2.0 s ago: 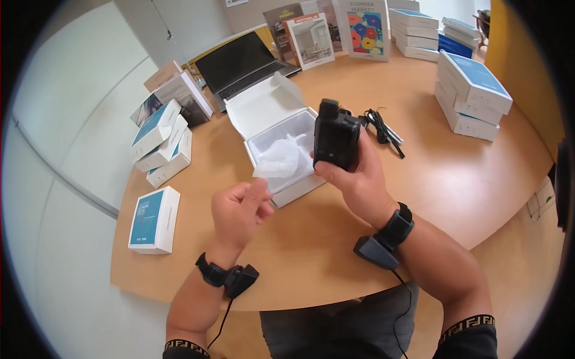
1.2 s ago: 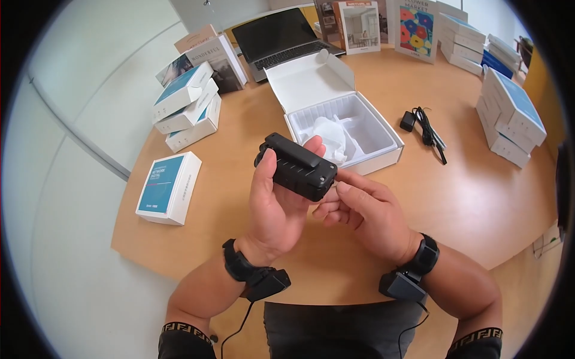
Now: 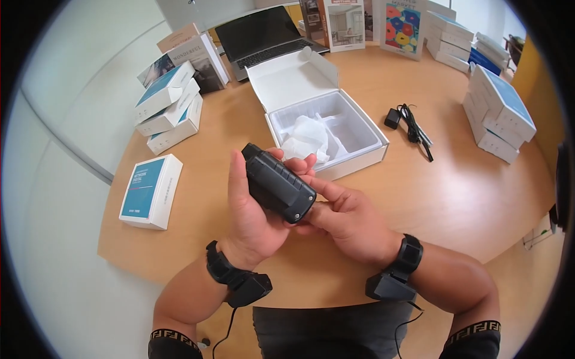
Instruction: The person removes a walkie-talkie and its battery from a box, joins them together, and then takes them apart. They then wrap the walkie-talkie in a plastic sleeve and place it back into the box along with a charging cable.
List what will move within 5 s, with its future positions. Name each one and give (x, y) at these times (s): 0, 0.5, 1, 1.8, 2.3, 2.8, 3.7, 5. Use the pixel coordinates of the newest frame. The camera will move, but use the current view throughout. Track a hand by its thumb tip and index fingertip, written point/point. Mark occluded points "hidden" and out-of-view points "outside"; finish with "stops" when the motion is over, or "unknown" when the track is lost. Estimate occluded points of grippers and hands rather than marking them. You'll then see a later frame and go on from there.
black walkie-talkie: (277, 184) (278, 189) (287, 193) (261, 181) (264, 175) (277, 184) (284, 184) (299, 181)
black battery pack with belt clip: (279, 182) (279, 189) (289, 194) (307, 193) (332, 159) (352, 152) (351, 160) (290, 190)
left hand: (224, 150)/(279, 158) (239, 155)/(279, 160) (259, 161)/(283, 163) (243, 153)/(269, 151) (223, 144)/(266, 145) (239, 150)/(285, 158) (238, 155)/(290, 155) (305, 198)/(318, 160)
right hand: (306, 207)/(292, 179) (307, 212)/(296, 182) (306, 220)/(291, 182) (300, 223)/(303, 174) (325, 176)/(328, 154) (366, 145)/(328, 154) (366, 154)/(333, 155) (300, 214)/(314, 179)

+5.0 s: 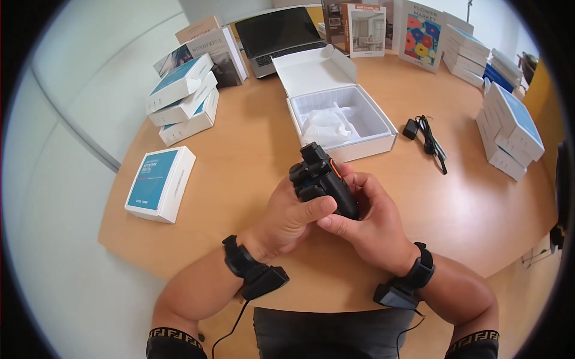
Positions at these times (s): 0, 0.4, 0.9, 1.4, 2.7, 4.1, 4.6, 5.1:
black walkie-talkie: (325, 184) (318, 186) (314, 185) (316, 186) (401, 143) (374, 154) (360, 172) (353, 187)
white translucent plastic sleeve: (326, 127) (326, 127) (326, 127) (326, 127) (322, 131) (328, 182) (326, 204) (328, 227)
left hand: (335, 202)/(344, 165) (313, 185)/(329, 162) (306, 182)/(329, 163) (306, 185)/(333, 169) (320, 136)/(316, 127) (326, 196)/(328, 167) (322, 201)/(339, 194) (333, 215)/(345, 211)
right hand: (324, 218)/(338, 183) (325, 226)/(328, 187) (319, 230)/(326, 192) (317, 232)/(326, 197) (406, 136)/(413, 124) (378, 160)/(384, 135) (363, 179)/(369, 143) (351, 192)/(356, 152)

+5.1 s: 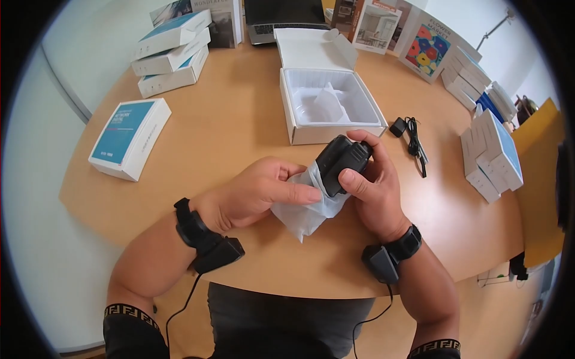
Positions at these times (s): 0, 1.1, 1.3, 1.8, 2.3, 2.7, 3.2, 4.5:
black walkie-talkie: (340, 168) (319, 145) (316, 146) (313, 154) (305, 178) (305, 181) (303, 188) (307, 172)
white translucent plastic sleeve: (308, 206) (300, 178) (298, 178) (300, 185) (294, 195) (295, 197) (294, 201) (303, 181)
left hand: (317, 193)/(327, 191) (316, 177)/(323, 153) (315, 178)/(323, 153) (314, 182)/(319, 154) (315, 178)/(323, 158) (314, 190)/(322, 151) (320, 206)/(326, 153) (314, 179)/(318, 130)
right hand: (340, 172)/(348, 133) (317, 192)/(321, 177) (318, 190)/(320, 179) (325, 180)/(332, 173) (322, 182)/(329, 174) (322, 185)/(330, 174) (322, 194)/(328, 189) (312, 193)/(339, 133)

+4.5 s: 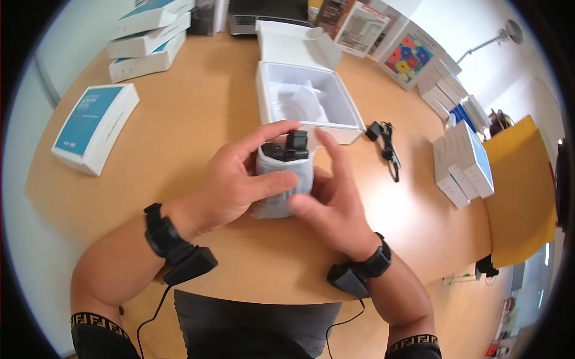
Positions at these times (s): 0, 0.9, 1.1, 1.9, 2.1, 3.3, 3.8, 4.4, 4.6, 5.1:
black walkie-talkie: (285, 173) (307, 180) (307, 182) (313, 191) (306, 191) (292, 198) stops
white translucent plastic sleeve: (282, 184) (306, 190) (307, 193) (316, 194) (307, 197) (291, 204) stops
coiled black charging cable: (389, 148) (389, 148) (389, 148) (389, 148) (389, 148) (384, 127) (383, 134) (389, 77) (333, 53) (288, 71)
black power adapter: (374, 131) (374, 131) (374, 131) (374, 131) (374, 131) (378, 127) (378, 131) (380, 74) (323, 53) (284, 85)
left hand: (295, 182)/(299, 129) (287, 174)/(291, 157) (284, 172)/(287, 163) (305, 203)/(307, 169) (307, 203)/(314, 172) (304, 189)/(317, 185) (307, 191)/(323, 191) (310, 190)/(323, 187) stops
right hand: (290, 196)/(319, 133) (307, 185)/(333, 130) (306, 188)/(330, 130) (334, 163)/(297, 137) (327, 169)/(298, 136) (371, 128)/(389, 117) (381, 143)/(378, 124) (385, 83)/(377, 67) (335, 64)/(321, 49) (304, 77)/(282, 66)

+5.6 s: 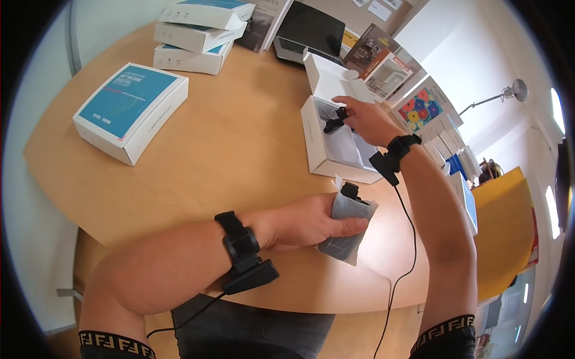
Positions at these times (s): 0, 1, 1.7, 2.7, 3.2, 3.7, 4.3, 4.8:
black walkie-talkie: (347, 224) (342, 222) (339, 213) (341, 208) (342, 207) (345, 225) (343, 234) (335, 237)
white translucent plastic sleeve: (346, 229) (340, 226) (338, 218) (340, 212) (341, 211) (342, 230) (340, 237) (334, 239)
open white cardboard box with tray: (343, 142) (343, 142) (345, 175) (345, 160) (349, 156) stops
coiled black charging cable: (341, 116) (375, 150) (375, 150) (375, 150) (364, 138) (373, 121) (398, 154) (398, 172)
black power adapter: (332, 126) (340, 141) stops
left hand: (369, 222)/(366, 218) (361, 207)/(357, 211) (362, 200)/(353, 198) (359, 197)/(353, 188) (359, 197)/(353, 189) (365, 232)/(353, 224) (358, 242)/(352, 207) (353, 212)/(347, 189)
right hand: (347, 120)/(335, 101) (388, 158)/(391, 137) (387, 158)/(399, 136) (382, 157)/(378, 145) (382, 138)/(379, 125) (372, 115)/(371, 111) (401, 151)/(396, 139) (397, 161)/(389, 149)

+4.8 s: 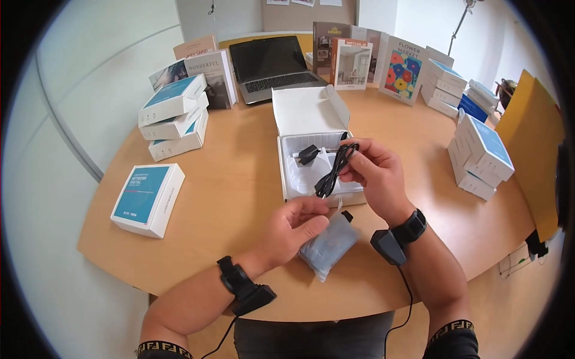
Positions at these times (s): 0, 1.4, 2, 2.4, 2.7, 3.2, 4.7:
coiled black charging cable: (336, 170) (306, 188) (301, 188) (302, 191) (292, 186) (286, 183) (281, 185)
left hand: (324, 221)/(323, 200) (309, 212)/(311, 204) (308, 211)/(299, 206) (309, 211)/(300, 205) (302, 205)/(295, 203) (298, 202)/(292, 202) (298, 201)/(294, 202)
right hand: (352, 153)/(341, 145) (316, 199)/(320, 194) (312, 201)/(317, 193) (310, 200)/(311, 188) (313, 194)/(310, 193) (318, 188)/(306, 188) (313, 194)/(306, 190)

